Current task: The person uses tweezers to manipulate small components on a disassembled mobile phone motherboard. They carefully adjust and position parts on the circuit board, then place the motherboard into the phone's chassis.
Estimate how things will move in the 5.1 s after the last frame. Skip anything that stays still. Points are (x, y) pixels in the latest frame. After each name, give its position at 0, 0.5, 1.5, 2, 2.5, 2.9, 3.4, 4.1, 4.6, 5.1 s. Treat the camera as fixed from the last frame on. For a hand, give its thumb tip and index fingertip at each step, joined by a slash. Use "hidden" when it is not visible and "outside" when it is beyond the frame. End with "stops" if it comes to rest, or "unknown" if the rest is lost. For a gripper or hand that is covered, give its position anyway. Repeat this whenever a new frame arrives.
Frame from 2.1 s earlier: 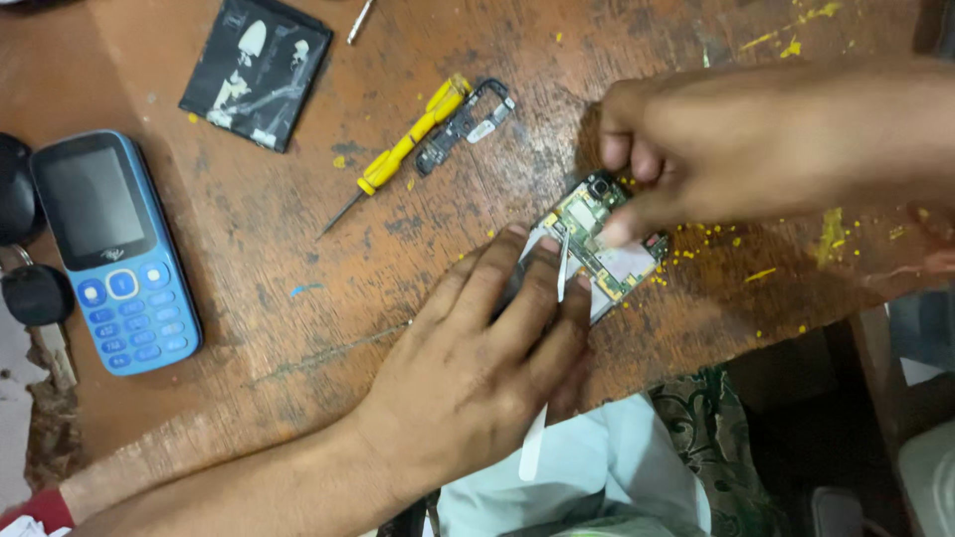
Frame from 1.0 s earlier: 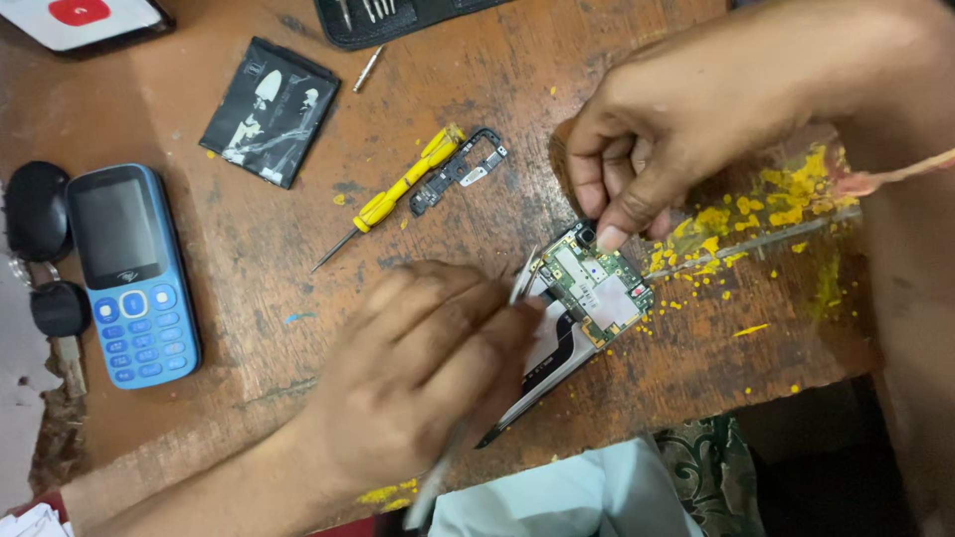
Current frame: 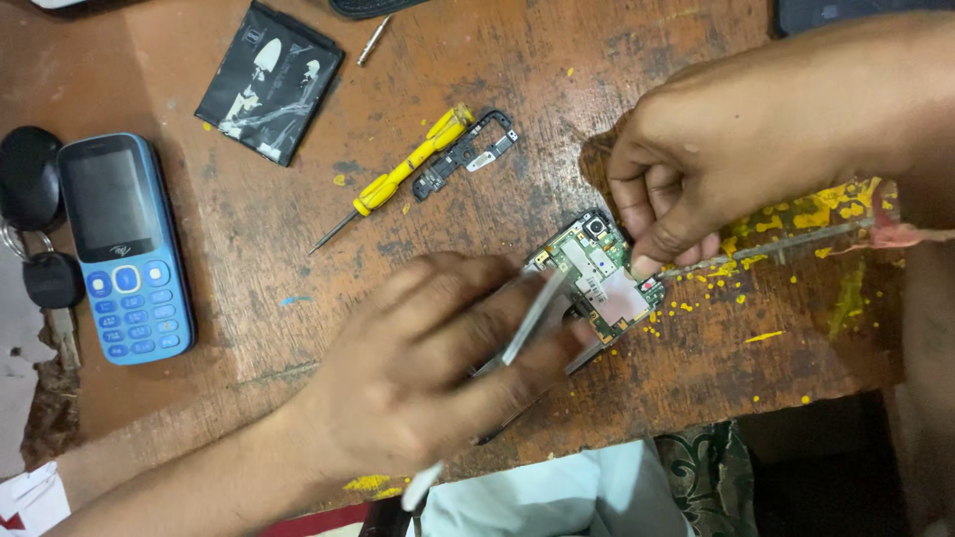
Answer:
silver metal tweezers: (504, 365) (552, 371) (388, 372) (435, 363) (440, 359) (441, 354) (427, 358) (338, 449) (402, 400) (436, 432)
opened smartphone chassis with green motherboard: (554, 318) (547, 323) (543, 329) (535, 333) (534, 333) (530, 335) (532, 338) (547, 333) (537, 327) (535, 316)
left hand: (530, 393)/(569, 331) (572, 425)/(586, 349) (444, 303)/(453, 256) (490, 332)/(482, 311) (498, 338)/(494, 318) (494, 341)/(494, 323) (476, 339)/(474, 324) (437, 347)/(409, 373) (457, 343)/(428, 356) (500, 382)/(505, 347)
right hand: (646, 263)/(652, 239) (648, 251)/(658, 227) (648, 277)/(670, 238) (613, 300)/(685, 250) (611, 302)/(681, 252) (609, 299)/(676, 247) (609, 299)/(673, 251) (627, 277)/(673, 256) (638, 286)/(694, 250) (626, 277)/(696, 253)

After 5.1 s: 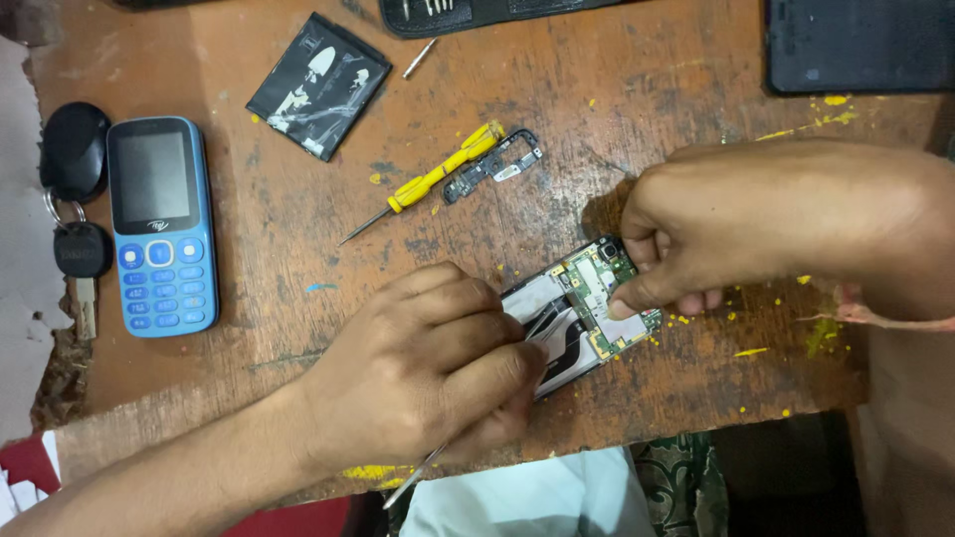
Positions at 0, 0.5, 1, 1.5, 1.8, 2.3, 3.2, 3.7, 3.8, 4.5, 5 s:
silver metal tweezers: (455, 425) (384, 367) (488, 353) (516, 346) (514, 345) (517, 345) (516, 331) stops
left hand: (516, 386)/(526, 352) (454, 355)/(508, 324) (528, 462)/(488, 378) (521, 435)/(511, 377) (519, 433)/(514, 374) (521, 434)/(519, 369) (561, 445)/(566, 315) (565, 438)/(573, 306) (564, 437)/(572, 305) (565, 434)/(560, 305) (564, 448)/(566, 306)
right hand: (633, 305)/(698, 289) (627, 297)/(681, 300) (660, 289)/(684, 263) (646, 296)/(676, 257) (645, 297)/(677, 258) (638, 299)/(677, 259) (627, 306)/(664, 270) (625, 304)/(664, 266) (635, 301)/(670, 264) stops

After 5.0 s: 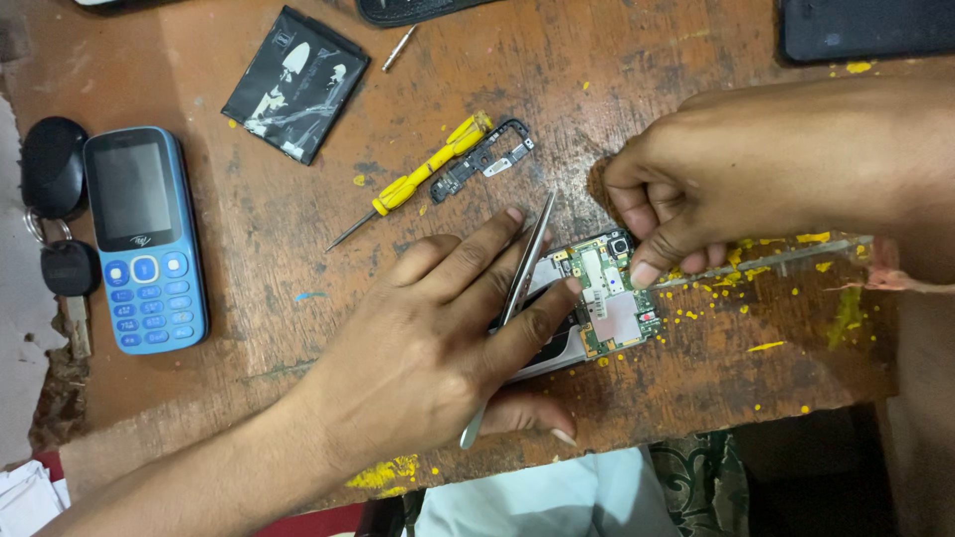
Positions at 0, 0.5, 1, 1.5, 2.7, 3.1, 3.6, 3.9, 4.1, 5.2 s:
silver metal tweezers: (509, 310) (518, 310) (525, 312) (513, 311) (527, 329) (533, 329) (501, 313) (497, 286) (509, 270) (463, 301)
opened smartphone chassis with green motherboard: (543, 312) (545, 312) (544, 312) (541, 313) (542, 310) (543, 310) (540, 315) (537, 314) (542, 313) (582, 340)
left hand: (564, 438)/(560, 289) (563, 428)/(563, 282) (569, 431)/(559, 285) (562, 436)/(565, 287) (571, 447)/(576, 314) (573, 433)/(571, 312) (567, 423)/(567, 295) (562, 393)/(561, 273) (573, 379)/(568, 251) (473, 328)/(516, 279)
right hand: (636, 281)/(673, 239) (636, 280)/(676, 241) (636, 278)/(677, 243) (636, 280)/(676, 241) (630, 276)/(670, 238) (635, 274)/(670, 235) (630, 287)/(666, 241) (631, 282)/(670, 239) (632, 281)/(670, 241) (594, 245)/(531, 215)

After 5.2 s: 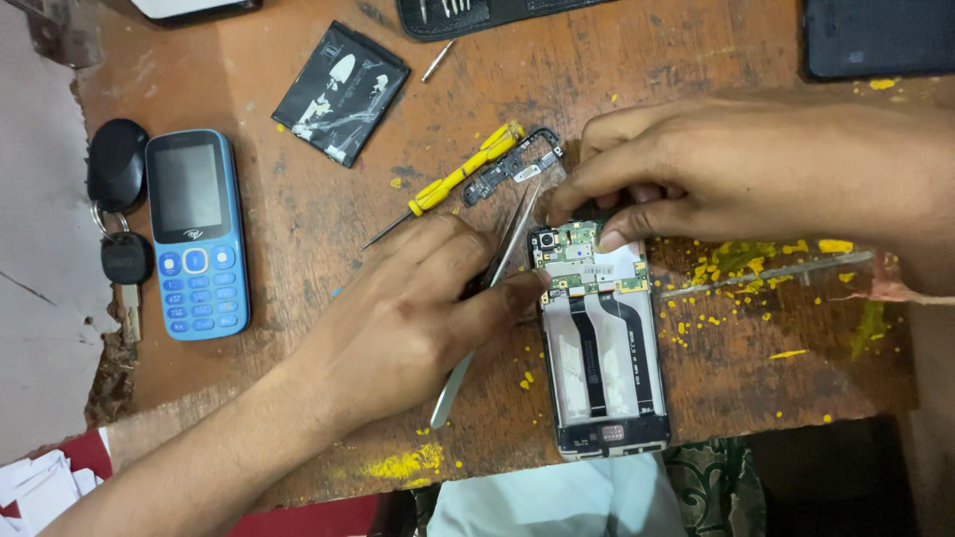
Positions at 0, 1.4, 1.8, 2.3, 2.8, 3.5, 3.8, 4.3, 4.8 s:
silver metal tweezers: (486, 295) (466, 300) (480, 304) (491, 315) (464, 340) (480, 363) stops
left hand: (495, 323)/(538, 277) (505, 318)/(527, 260) (487, 323)/(530, 284) (495, 330)/(541, 288) (496, 318)/(525, 272) (514, 338)/(517, 304) (515, 343)/(525, 304) (517, 350)/(530, 306) (528, 327)/(529, 304)
right hand: (613, 249)/(553, 219) (599, 252)/(541, 220) (606, 252)/(569, 213) (647, 263)/(647, 213) (642, 226)/(664, 220) (625, 236)/(661, 225) (637, 238)/(662, 219) (640, 268)/(668, 222) (641, 282)/(681, 242)

